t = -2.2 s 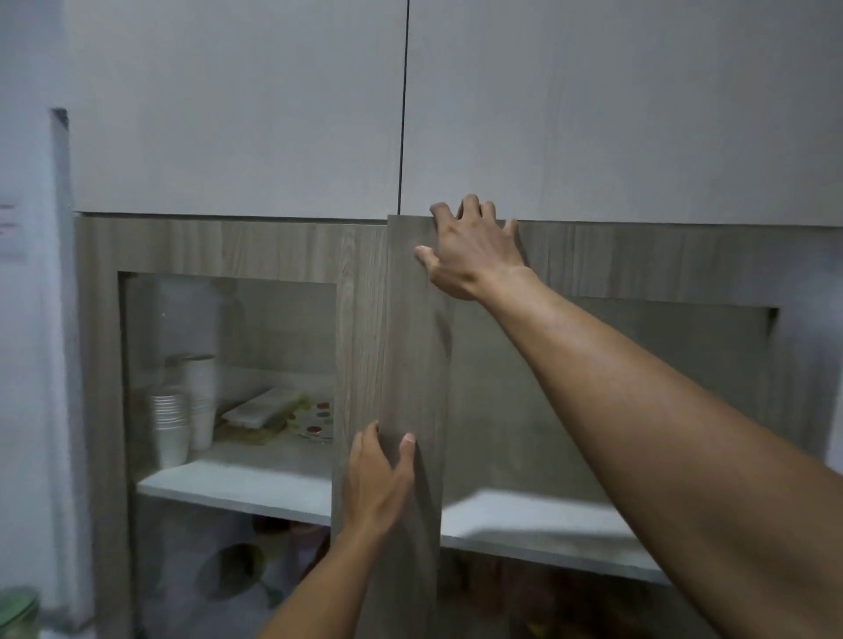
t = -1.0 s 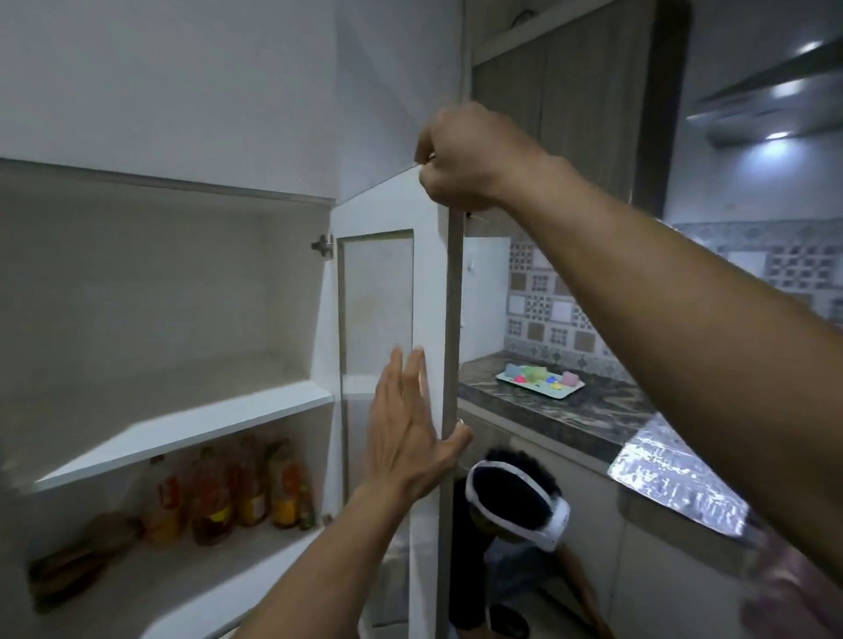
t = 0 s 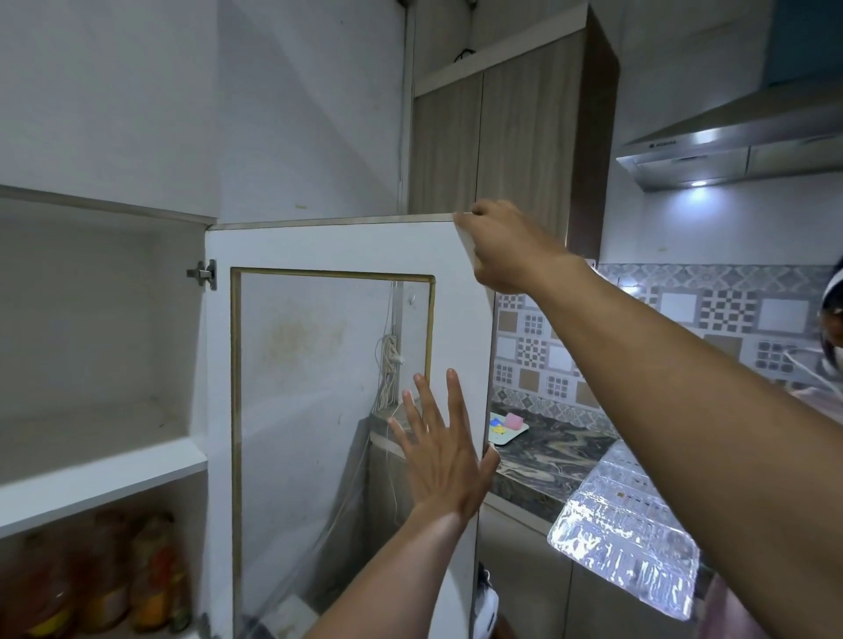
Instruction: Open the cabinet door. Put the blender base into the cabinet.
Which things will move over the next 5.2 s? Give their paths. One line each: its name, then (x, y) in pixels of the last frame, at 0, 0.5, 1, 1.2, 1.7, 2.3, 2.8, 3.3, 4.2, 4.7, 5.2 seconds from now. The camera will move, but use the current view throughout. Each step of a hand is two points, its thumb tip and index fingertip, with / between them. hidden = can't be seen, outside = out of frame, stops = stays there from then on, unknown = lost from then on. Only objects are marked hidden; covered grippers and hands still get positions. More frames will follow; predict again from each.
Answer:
wooden cabinet door with glass panel: (345, 448) (355, 460) (205, 454) stops
left hand: (504, 442)/(446, 370) (364, 398)/(327, 348) outside outside unknown
right hand: (485, 254)/(461, 217) (371, 253)/(355, 228) outside outside unknown

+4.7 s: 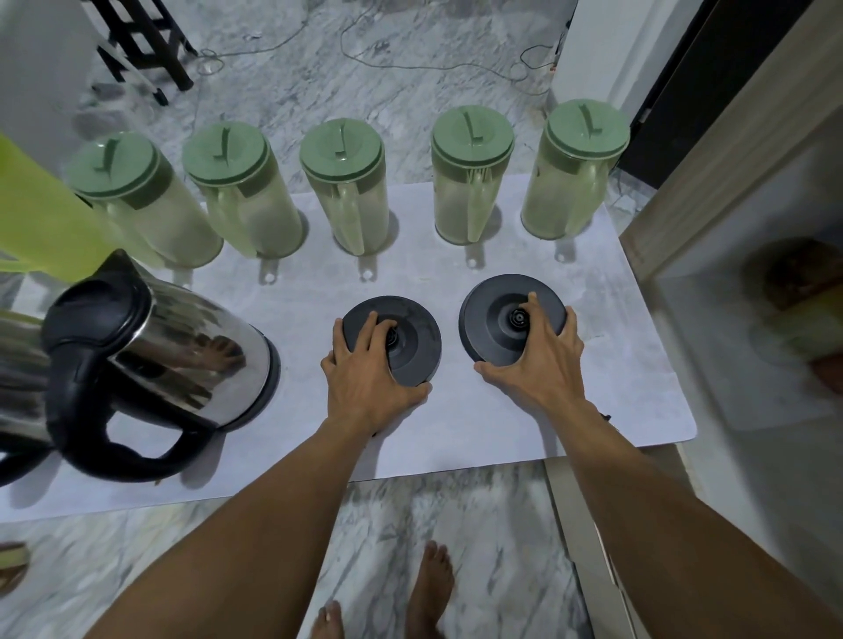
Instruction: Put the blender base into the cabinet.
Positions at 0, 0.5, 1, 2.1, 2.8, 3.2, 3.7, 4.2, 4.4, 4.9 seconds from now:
round black kettle base: (391, 343) (384, 337) (393, 327) outside hidden hidden hidden hidden hidden hidden
round black kettle base: (512, 320) (518, 320) (538, 318) hidden hidden hidden hidden hidden hidden hidden
left hand: (428, 386)/(391, 324) (426, 383)/(388, 319) (432, 380)/(395, 308) outside unknown
right hand: (478, 363)/(536, 295) (481, 364)/(538, 300) (495, 367)/(552, 306) unknown

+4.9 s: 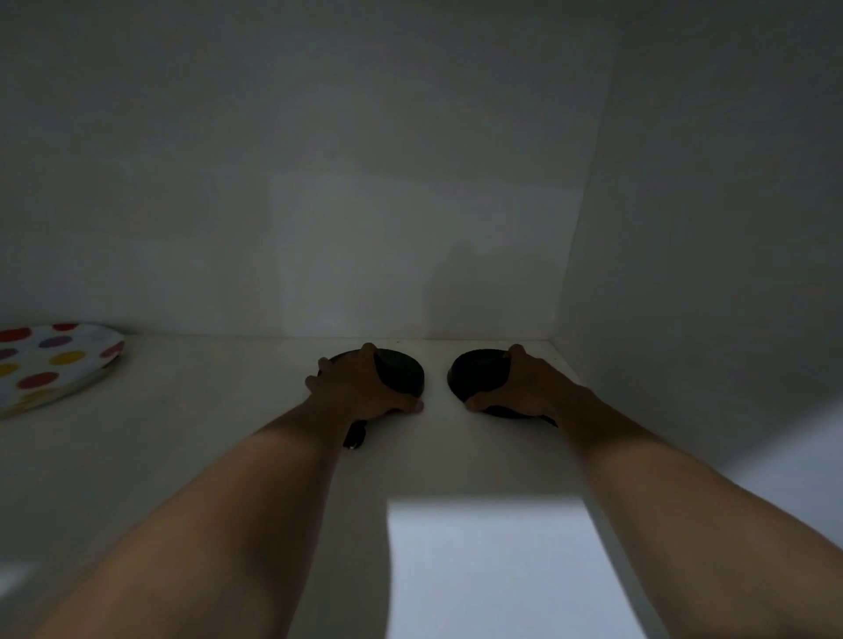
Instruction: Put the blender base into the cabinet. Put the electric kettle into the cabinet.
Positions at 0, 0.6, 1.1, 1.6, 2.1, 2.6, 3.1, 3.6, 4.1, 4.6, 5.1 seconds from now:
round black kettle base: (493, 381) (492, 371) (505, 392) stops
left hand: (428, 407)/(376, 361) (438, 380)/(381, 328) (417, 380)/(376, 325) outside/(97, 373) unknown
right hand: (464, 408)/(510, 354) (462, 370)/(507, 337) (494, 385)/(543, 316) (412, 581)/(541, 347) unknown

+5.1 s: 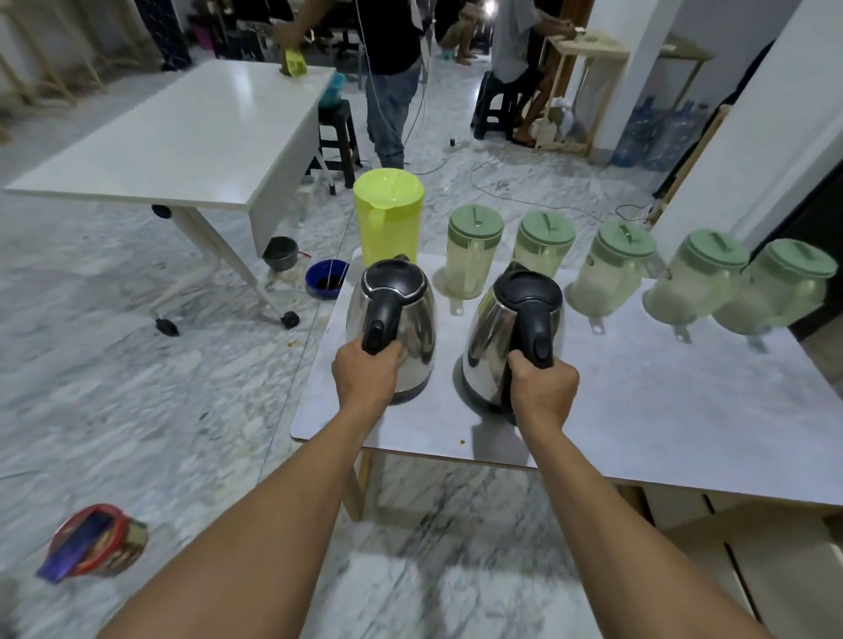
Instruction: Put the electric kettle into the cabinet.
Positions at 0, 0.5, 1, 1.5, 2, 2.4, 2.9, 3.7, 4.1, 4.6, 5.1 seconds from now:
steel electric kettle with silver-rimmed lid: (393, 327) (445, 258) (710, 186) hidden hidden hidden hidden hidden hidden hidden hidden
steel electric kettle with black lid: (514, 339) (600, 293) outside hidden hidden hidden hidden hidden hidden hidden hidden
left hand: (394, 347)/(389, 360) (442, 249)/(436, 272) (796, 100)/(736, 155) unknown
right hand: (514, 359)/(524, 377) (618, 293)/(626, 319) outside unknown

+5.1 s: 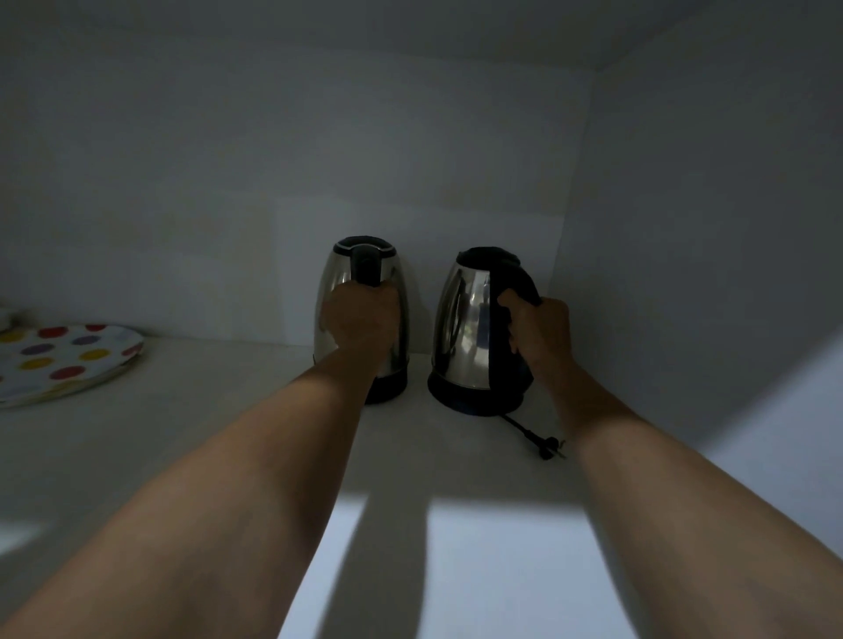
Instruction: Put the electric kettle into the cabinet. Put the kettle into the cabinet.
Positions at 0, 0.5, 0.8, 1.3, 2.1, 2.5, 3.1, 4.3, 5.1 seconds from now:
left hand: (382, 279)/(372, 296) (415, 280)/(401, 294) (428, 284)/(395, 296) (421, 320)/(393, 310) (387, 265)/(363, 255) (156, 328)/(157, 269) unknown
right hand: (501, 298)/(510, 321) (503, 285)/(521, 306) (512, 293)/(536, 301) (517, 286)/(540, 296) (500, 278)/(544, 239) (321, 336)/(415, 288) unknown

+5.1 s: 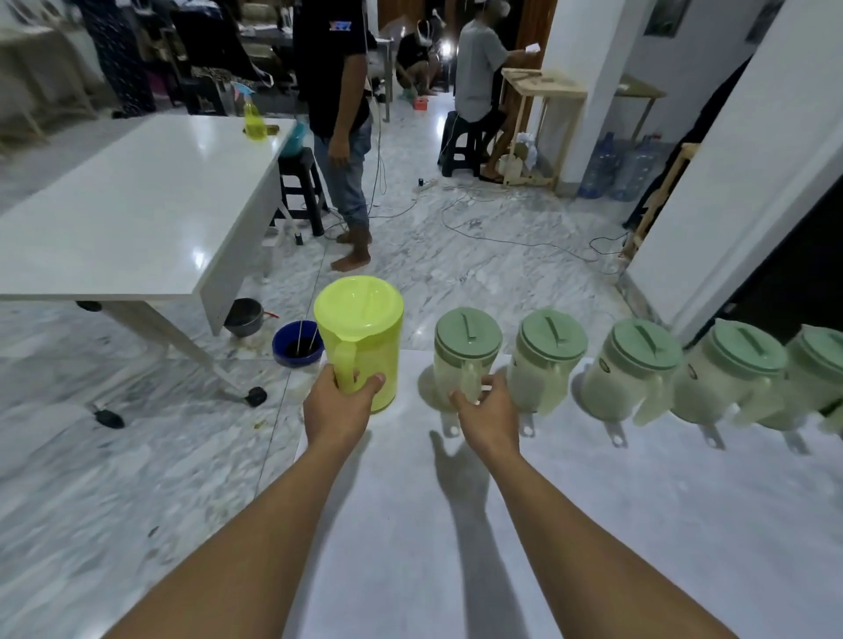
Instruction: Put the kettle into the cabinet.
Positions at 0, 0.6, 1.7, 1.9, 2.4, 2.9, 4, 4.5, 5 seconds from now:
large lime-yellow plastic pitcher: (360, 340) (361, 347) (253, 232) (369, 255) hidden hidden hidden hidden hidden
translucent pitcher with green lid: (465, 357) (458, 360) (682, 301) hidden hidden hidden hidden hidden hidden
left hand: (380, 372)/(359, 374) (345, 357)/(351, 368) (327, 141)/(312, 198) (466, 78)/(452, 155) unknown
right hand: (453, 392)/(473, 384) (453, 374)/(452, 384) (690, 255)/(680, 309) outside unknown

